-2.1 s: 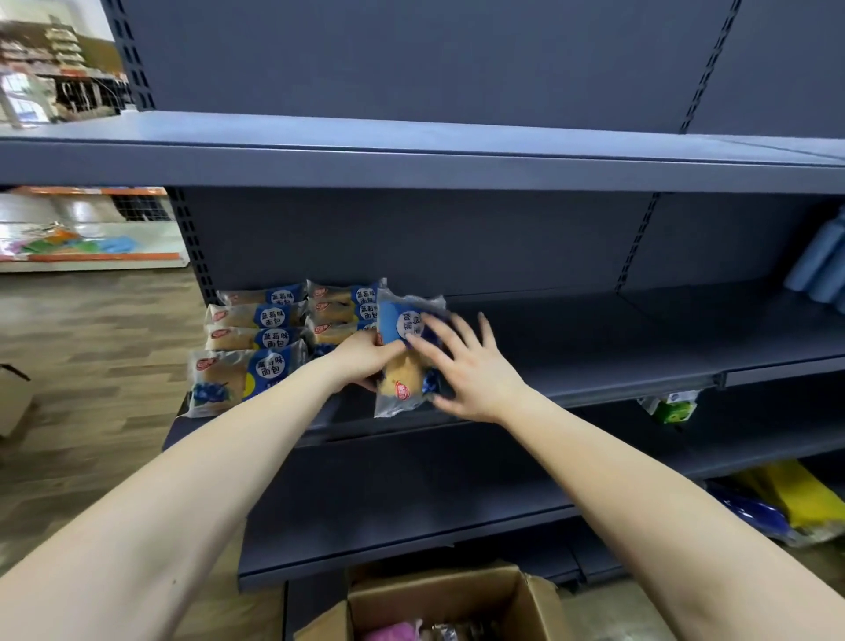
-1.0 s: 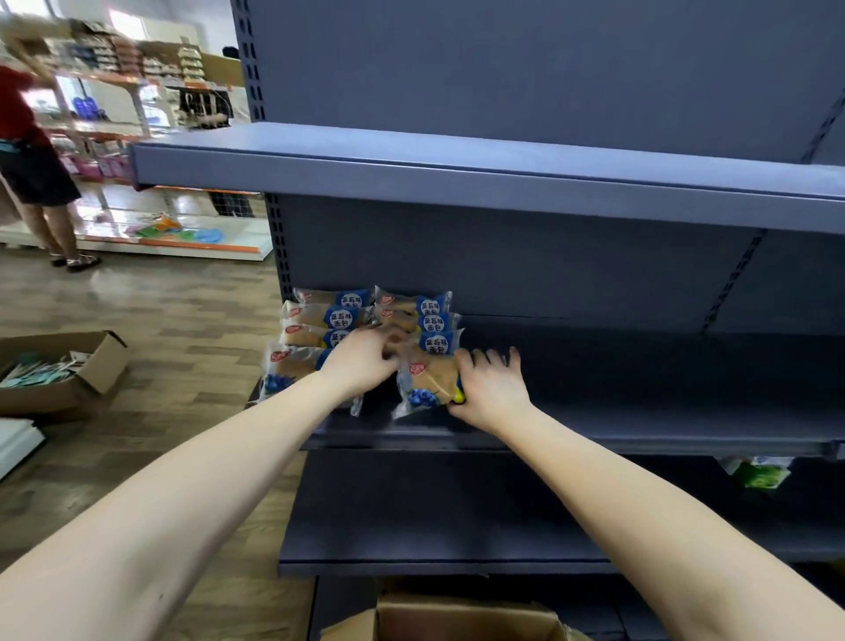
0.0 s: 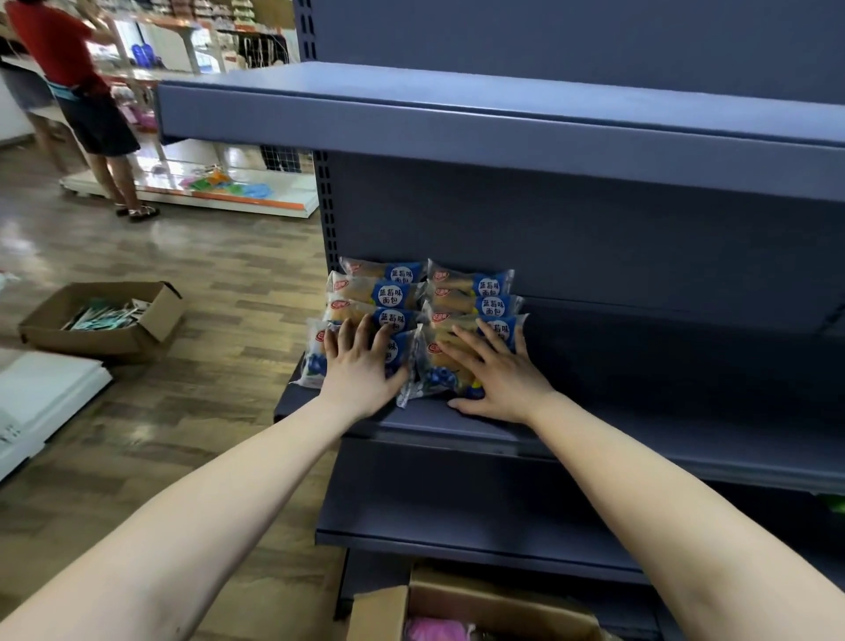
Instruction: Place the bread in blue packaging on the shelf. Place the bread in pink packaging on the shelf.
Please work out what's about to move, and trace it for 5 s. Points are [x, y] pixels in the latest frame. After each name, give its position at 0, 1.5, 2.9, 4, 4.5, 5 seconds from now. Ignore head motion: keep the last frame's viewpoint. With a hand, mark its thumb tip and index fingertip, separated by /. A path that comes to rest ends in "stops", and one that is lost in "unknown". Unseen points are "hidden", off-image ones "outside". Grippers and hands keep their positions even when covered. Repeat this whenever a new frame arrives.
blue bread packet: [456, 359] [471, 372] stops
pink bread packet: hidden outside outside outside [530, 577] [593, 399]
pink bread packet: hidden outside outside outside outside [515, 500]
left hand: [409, 363]/[386, 323] [525, 581]/[507, 538] outside outside outside/[472, 621] [492, 494]/[487, 451]
right hand: [449, 401]/[442, 337] [567, 540]/[557, 512] outside outside/[517, 627] [524, 613]/[536, 529] [576, 448]/[628, 347]

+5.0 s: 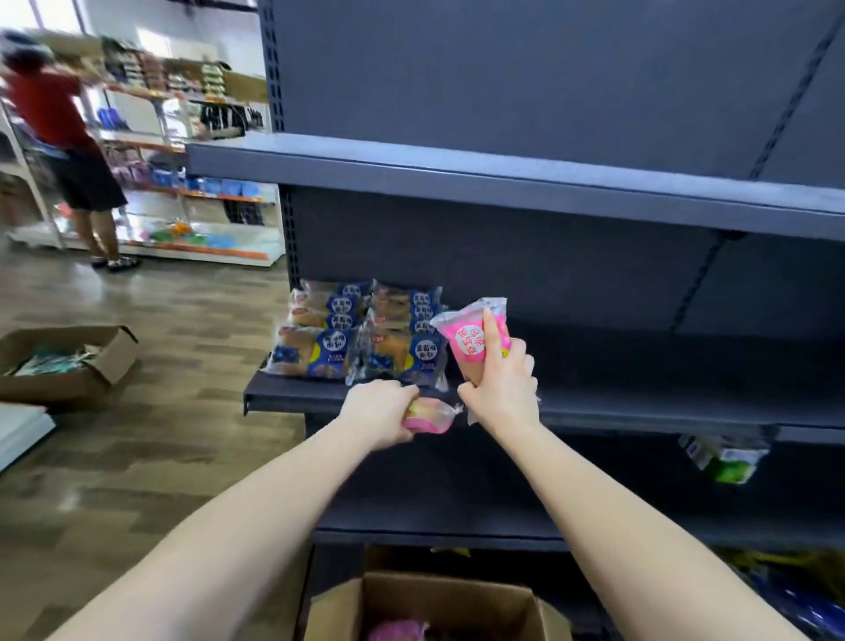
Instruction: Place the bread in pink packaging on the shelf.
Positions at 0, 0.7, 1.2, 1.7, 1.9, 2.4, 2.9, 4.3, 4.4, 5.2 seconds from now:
pink bread packet: [478, 352] [566, 334] [564, 358] [566, 356] [581, 345] [566, 323] [526, 350] [479, 309] [473, 306] [482, 306]
pink bread packet: [422, 415] [519, 331] [518, 363] [516, 364] [519, 357] [521, 343] stops
left hand: [413, 427]/[411, 400] [497, 351]/[491, 327] [552, 379]/[510, 345] [541, 384]/[512, 343] [547, 367]/[521, 337] [579, 353]/[561, 332] [519, 349]/[519, 323] [431, 340]/[415, 321] [430, 342]/[415, 322] [447, 328]/[424, 313]
right hand: [467, 384]/[491, 309] [559, 357]/[577, 305] [547, 362]/[562, 333] [554, 364]/[567, 333] [572, 357]/[590, 319] [587, 331]/[593, 305] [554, 389]/[534, 327] [481, 322]/[469, 293] [477, 317]/[466, 292] [496, 313]/[495, 278]

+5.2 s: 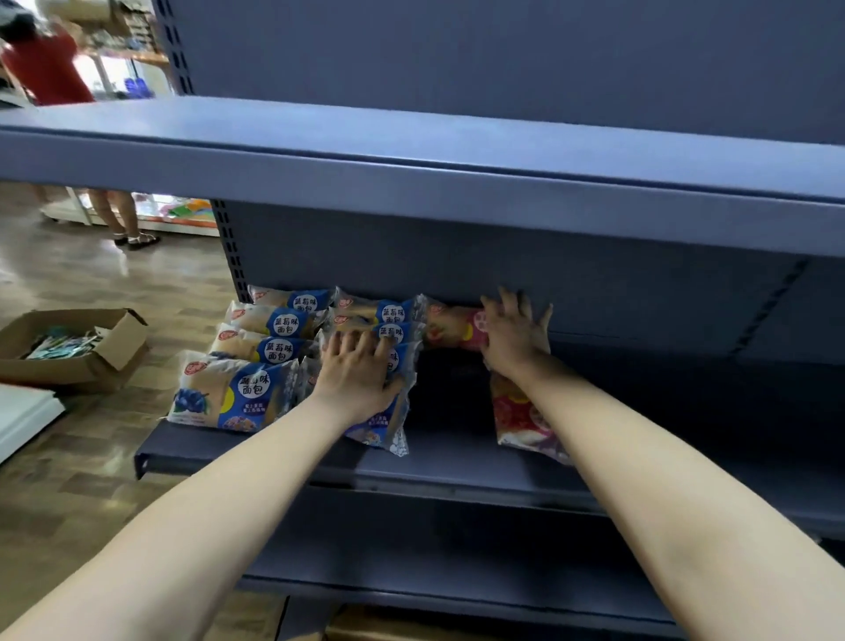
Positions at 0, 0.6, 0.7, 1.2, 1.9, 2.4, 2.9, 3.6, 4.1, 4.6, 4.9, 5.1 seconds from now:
pink bread packet: [526, 416] [542, 409] [544, 412] [538, 435] [510, 449] [481, 365] [467, 351] [466, 355] stops
left hand: [405, 372]/[386, 341] [566, 445]/[534, 381] [573, 458]/[545, 389] [527, 423]/[522, 438] [477, 439]/[464, 364] [407, 363]/[386, 319] [397, 368]/[380, 333] [399, 367]/[384, 330] [470, 405]/[463, 385] [553, 609]/[534, 611] outside outside
right hand: [485, 340]/[486, 292] [616, 432]/[602, 373] [623, 440]/[609, 382] [530, 443]/[550, 403] [509, 471]/[508, 390] [492, 389]/[479, 328] [462, 368]/[457, 325] [459, 381]/[462, 324] [492, 429]/[495, 384] [598, 526]/[604, 526] outside outside

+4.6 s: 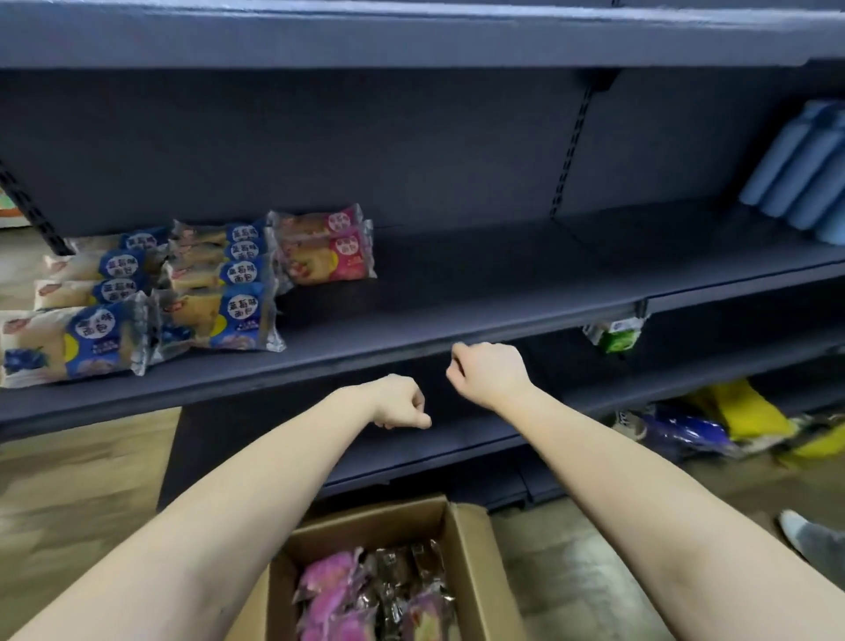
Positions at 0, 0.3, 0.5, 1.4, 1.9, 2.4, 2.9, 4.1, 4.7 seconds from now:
pink bread packet: [425, 619] [425, 619] [425, 619] [425, 619] outside [410, 619] [403, 496] [442, 245] [452, 279]
pink bread packet: [354, 629] [354, 629] [354, 629] [354, 629] outside [354, 625] [314, 531] [324, 251] [394, 294]
left hand: [427, 421]/[411, 426] [398, 535]/[388, 534] [377, 605]/[358, 607] [351, 640]/[346, 621] outside/[352, 626] [347, 639]/[343, 620] [317, 521]/[318, 508] [328, 239]/[328, 227] [404, 337]/[398, 283]
right hand: [451, 354]/[459, 356] [442, 475]/[448, 473] [419, 547]/[427, 545] [391, 607]/[391, 590] [419, 627]/[415, 608] [410, 609]/[410, 597] [387, 482]/[402, 472] [430, 226]/[436, 217] [447, 298]/[448, 261]

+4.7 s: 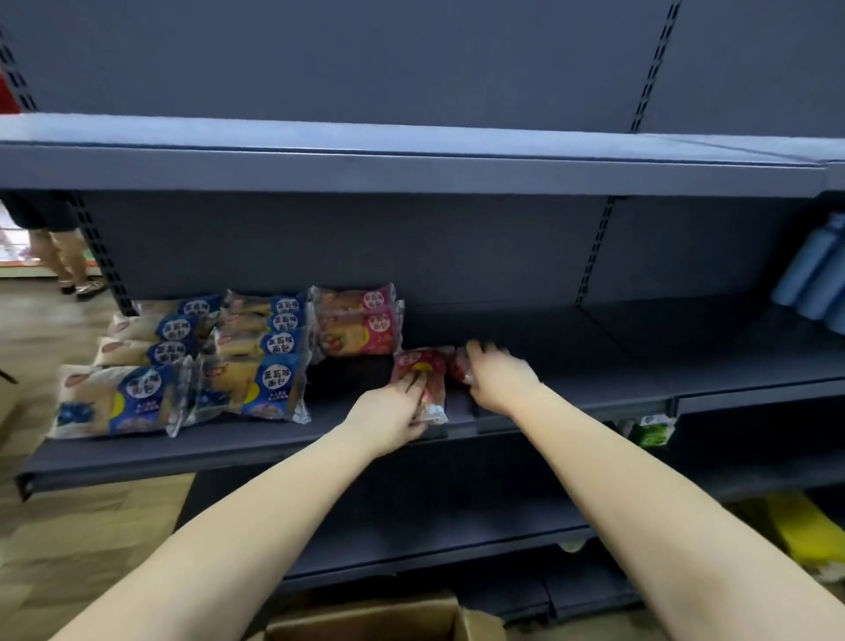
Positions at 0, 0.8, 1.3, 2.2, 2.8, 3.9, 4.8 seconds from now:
pink bread packet: [478, 366] [479, 362] [427, 345] [335, 421] [318, 379] [393, 382] [346, 339]
pink bread packet: [421, 381] [424, 378] [467, 363] stops
left hand: [427, 420]/[425, 365] [445, 400]/[432, 372] [412, 337]/[382, 318] [330, 343]/[309, 339] [324, 386]/[293, 366] [300, 361]/[303, 347] [305, 391]/[280, 342]
right hand: [472, 384]/[474, 348] [475, 384]/[478, 359] [461, 332]/[458, 319] [315, 376]/[332, 326] [324, 343]/[343, 322] [403, 405]/[400, 351] [361, 347]/[350, 315]

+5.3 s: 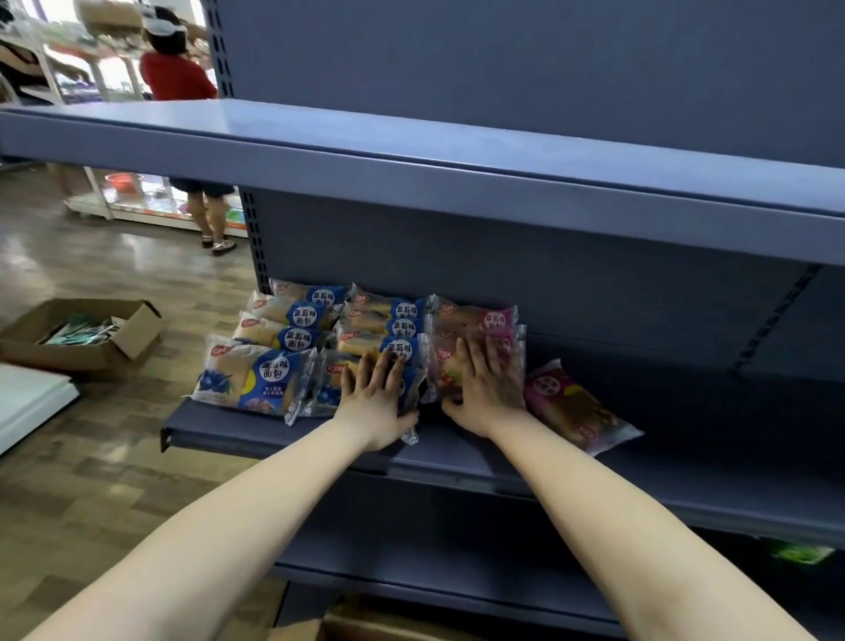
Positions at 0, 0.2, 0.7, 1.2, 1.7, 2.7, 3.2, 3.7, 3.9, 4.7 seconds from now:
pink bread packet: [576, 410] [576, 410] [572, 406] [620, 436] [533, 382] [470, 419] [472, 405] [468, 409] [470, 405] [473, 421]
left hand: [418, 406]/[398, 350] [427, 391]/[407, 337] [548, 430]/[539, 372] [605, 457]/[567, 395] [574, 392]/[483, 352] [445, 401]/[418, 348] [415, 416]/[394, 363] [419, 419]/[393, 364] [419, 421]/[393, 365] [376, 498]/[381, 496]
right hand: [440, 393]/[464, 334] [461, 372]/[487, 319] [575, 434]/[613, 401] [639, 485]/[676, 432] [560, 456]/[590, 391] [514, 461]/[507, 390] [483, 432]/[482, 373] [453, 444]/[454, 379] [456, 435]/[452, 380] [390, 531]/[391, 519]

